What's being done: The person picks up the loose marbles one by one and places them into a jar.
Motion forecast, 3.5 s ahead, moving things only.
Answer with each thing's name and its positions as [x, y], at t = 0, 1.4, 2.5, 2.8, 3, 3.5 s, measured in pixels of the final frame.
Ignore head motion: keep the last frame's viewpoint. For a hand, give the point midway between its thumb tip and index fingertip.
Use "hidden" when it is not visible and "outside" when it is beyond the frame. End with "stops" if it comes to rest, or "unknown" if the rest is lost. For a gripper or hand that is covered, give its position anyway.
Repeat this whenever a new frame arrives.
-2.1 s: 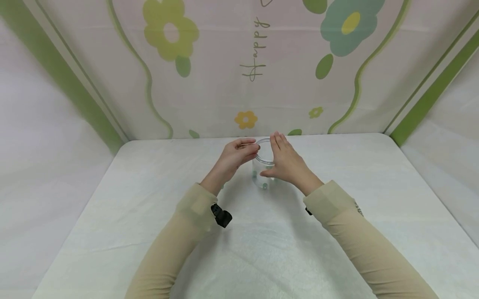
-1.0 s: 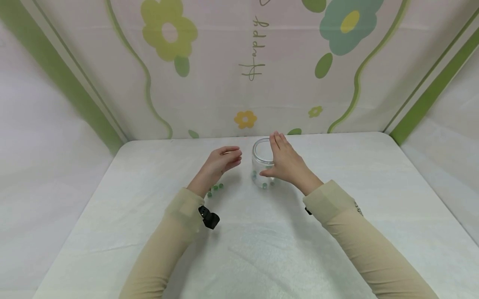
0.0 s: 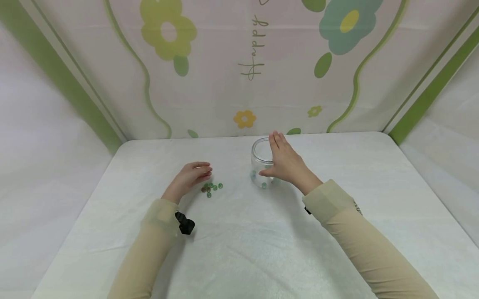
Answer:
red glass marble: [204, 190] [204, 190] [203, 181] [205, 172] [208, 166] [222, 155]
left hand: [208, 167] [202, 185] [201, 178] [201, 169] [204, 164] [216, 154]

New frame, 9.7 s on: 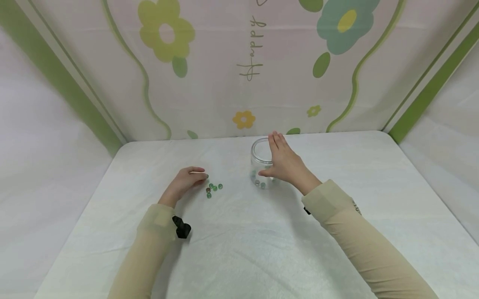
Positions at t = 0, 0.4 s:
green glass marble: [207, 176] [213, 165]
left hand: [204, 174] [209, 163]

